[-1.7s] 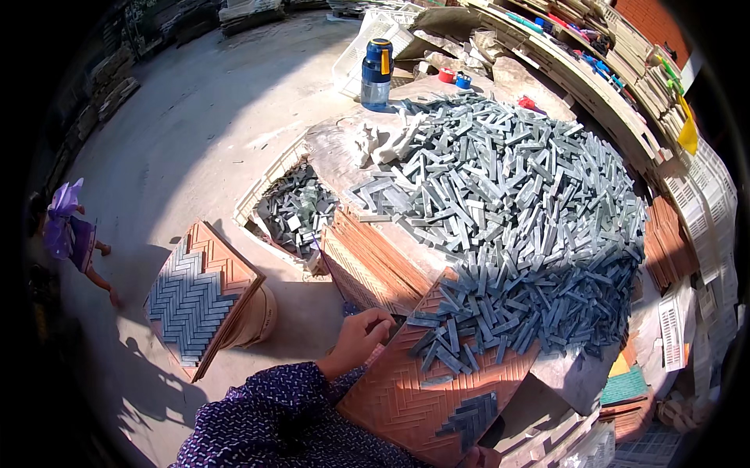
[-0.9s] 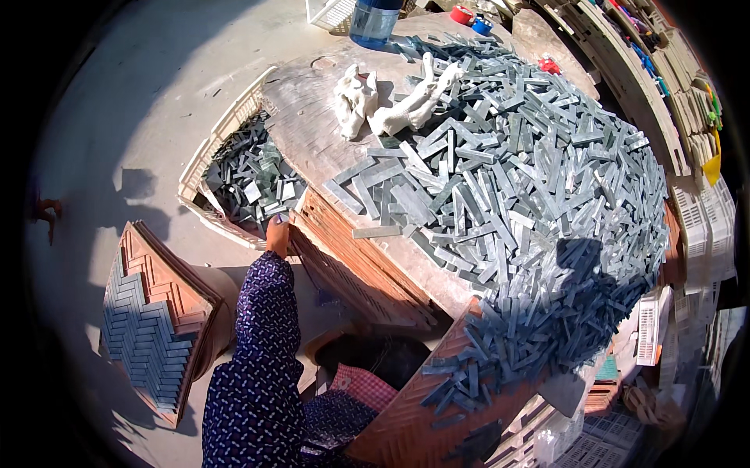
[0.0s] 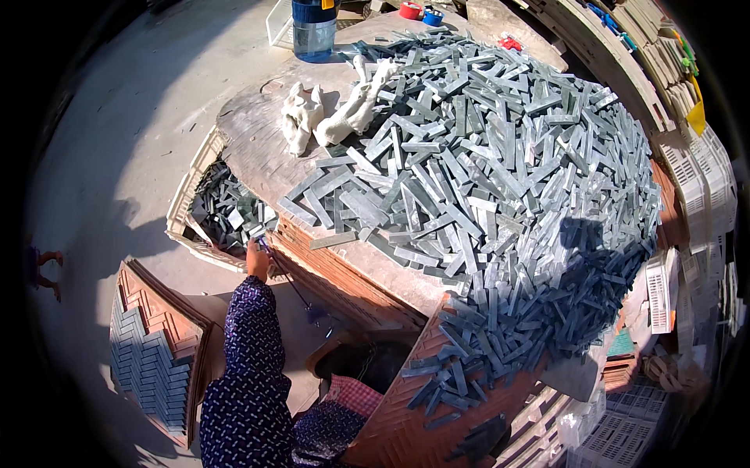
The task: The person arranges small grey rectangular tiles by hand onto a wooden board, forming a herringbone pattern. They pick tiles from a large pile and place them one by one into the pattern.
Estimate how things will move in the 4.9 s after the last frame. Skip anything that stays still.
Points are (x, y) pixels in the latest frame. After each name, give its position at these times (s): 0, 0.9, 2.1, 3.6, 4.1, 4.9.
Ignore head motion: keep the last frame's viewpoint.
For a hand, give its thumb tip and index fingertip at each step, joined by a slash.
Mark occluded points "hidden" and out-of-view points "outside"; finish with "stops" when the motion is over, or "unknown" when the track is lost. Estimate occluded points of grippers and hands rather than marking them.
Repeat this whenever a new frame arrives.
purple toy wand: (292, 283) (135, 239) (130, 358) stops
grey rectangular tile: hidden hidden (431, 407) (449, 428) (468, 406) (461, 406)
grey rectangular tile: hidden hidden hidden (469, 467) (496, 413) (505, 409)
left hand: (260, 250)/(251, 236) (104, 312)/(103, 306) (406, 418)/(411, 406) (434, 434)/(444, 423) (466, 408)/(470, 398) (467, 409)/(465, 404)
right hand: outside (504, 441)/(505, 438) (462, 389)/(472, 380) (465, 464)/(473, 458) (493, 413)/(502, 408) (502, 411)/(508, 402)

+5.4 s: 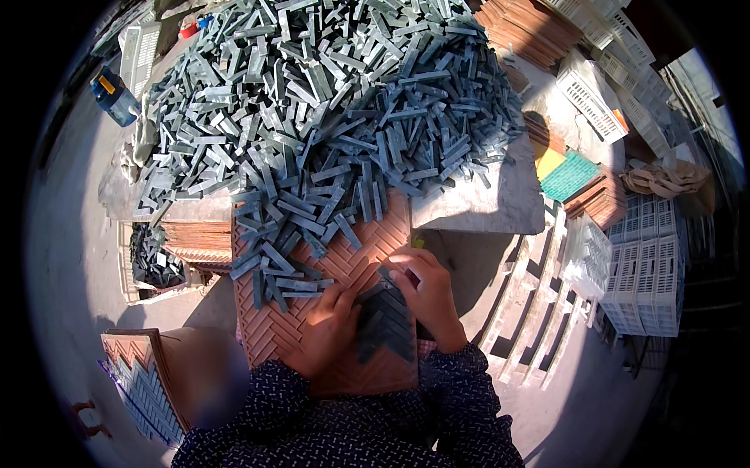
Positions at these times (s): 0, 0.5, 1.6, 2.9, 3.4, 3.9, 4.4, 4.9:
grey rectangular tile: (395, 269) (419, 274) (402, 271) (399, 268) hidden hidden hidden hidden
grey rectangular tile: hidden hidden hidden hidden (392, 206) (401, 260) (397, 259) (394, 255)
grey rectangular tile: (301, 295) (301, 295) (301, 295) hidden hidden (362, 276) stops
left hand: (357, 307)/(354, 292) (360, 306)/(354, 293) (363, 291)/(364, 283) (346, 282)/(344, 271) (325, 254)/(322, 243) (350, 286)/(349, 277) (350, 298)/(350, 282) (352, 294)/(352, 281)
right hand: (396, 272)/(395, 260) (413, 275)/(414, 266) (408, 279)/(409, 267) (402, 269)/(400, 261) (394, 222)/(401, 214) (408, 275)/(410, 264) (410, 274)/(407, 264) (403, 267)/(402, 252)

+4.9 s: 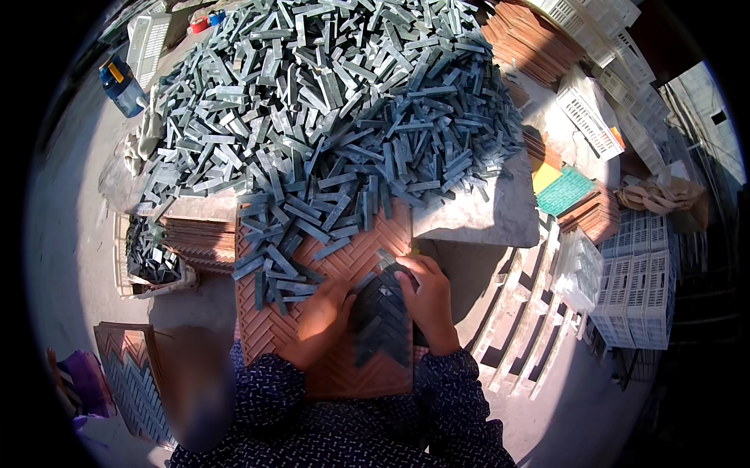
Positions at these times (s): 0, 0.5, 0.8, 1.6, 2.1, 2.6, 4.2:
grey rectangular tile: (332, 248) (332, 248) (332, 248) (337, 246) (343, 248) (361, 275) (366, 274)
grey rectangular tile: hidden hidden hidden (363, 244) (408, 260) (396, 252) (393, 256)
left hand: (350, 299)/(350, 285) (351, 299)/(353, 284) (353, 298)/(357, 282) (327, 265)/(325, 250) (331, 261)/(330, 252) (349, 274)/(347, 266) (353, 355)/(360, 336)
right hand: (401, 274)/(400, 259) (374, 278)/(366, 268) (402, 275)/(401, 260) (361, 241)/(359, 227) (418, 260)/(417, 257) (404, 255)/(405, 251) (404, 260)/(410, 257)

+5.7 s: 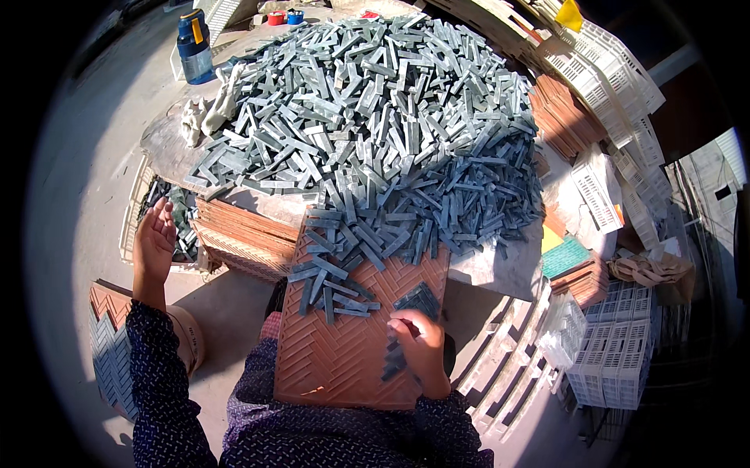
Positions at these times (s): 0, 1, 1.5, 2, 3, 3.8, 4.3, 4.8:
grey rectangular tile: (401, 323) (448, 278) (348, 338) (302, 296) stops
grey rectangular tile: hidden hidden hidden hidden hidden hidden (431, 251) (434, 275)
left hand: (155, 212)/(168, 202) (254, 278)/(258, 276) (331, 324)/(335, 317) (235, 287)/(232, 269) (208, 281)/(207, 268) (343, 316)/(347, 308) (410, 271)/(397, 254) (384, 278)/(382, 274)
right hand: (392, 320)/(393, 313) (443, 288)/(440, 278) (354, 341)/(353, 319) (405, 266)/(403, 250) (436, 285)/(436, 280) (422, 285)/(426, 278) (424, 258)/(428, 251) (435, 280)/(432, 272)

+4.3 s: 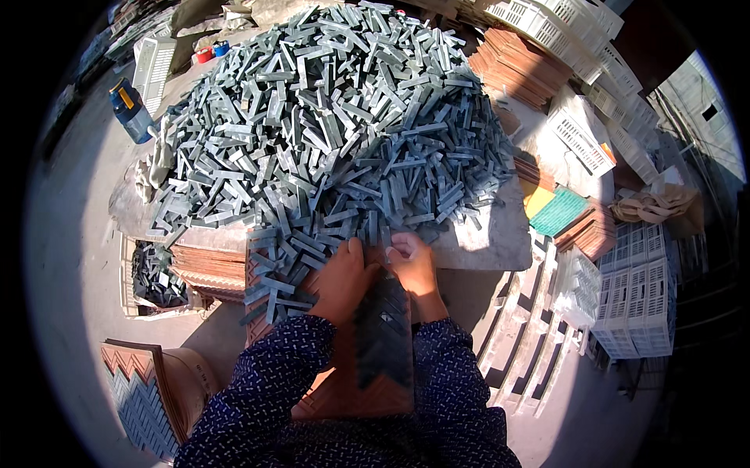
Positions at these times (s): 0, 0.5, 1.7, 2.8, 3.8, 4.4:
grey rectangular tile: (387, 241) (395, 265) (388, 267) (388, 267) hidden hidden
grey rectangular tile: hidden (355, 266) (356, 283) (361, 280) hidden hidden
left hand: (371, 267)/(353, 252) (342, 280)/(341, 277) (355, 290)/(348, 283) (354, 293)/(353, 284) (366, 246)/(361, 241) (356, 281)/(360, 265)
right hand: (384, 249)/(388, 241) (400, 270)/(397, 262) (404, 299)/(405, 291) (416, 338)/(418, 332) (429, 347)/(432, 340) (425, 351)/(428, 342)

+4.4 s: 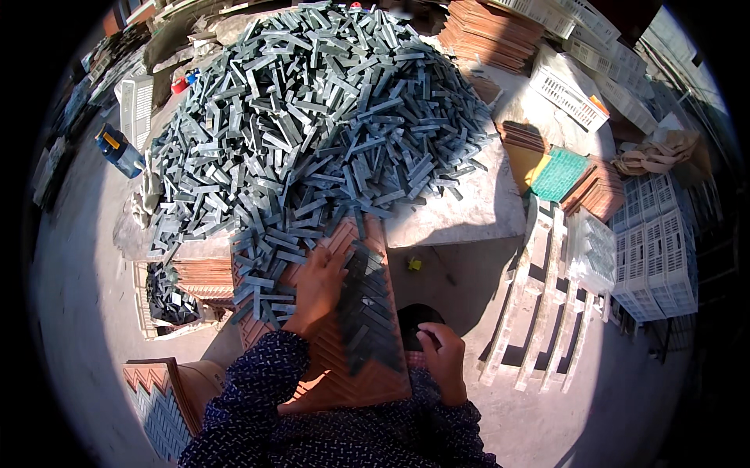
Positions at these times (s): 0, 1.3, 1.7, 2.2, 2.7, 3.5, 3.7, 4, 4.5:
grey rectangular tile: hidden hidden hidden hidden hidden (346, 294) (345, 339) (347, 368) (343, 370)
left hand: (342, 270)/(343, 254) (346, 224)/(335, 218) (337, 254)/(333, 242) (336, 257)/(341, 237) (299, 333)/(301, 313) (289, 367)/(290, 356) (294, 373)/(297, 362) (303, 378)/(305, 370) (297, 375)/(300, 365)
right hand: (420, 334)/(423, 324) (417, 335)/(420, 325) (416, 335)/(418, 326) (411, 333)/(413, 325) (365, 228)/(375, 222) (355, 309)/(359, 298) (356, 348)/(357, 335) (356, 374)/(356, 363) (353, 378)/(355, 370)

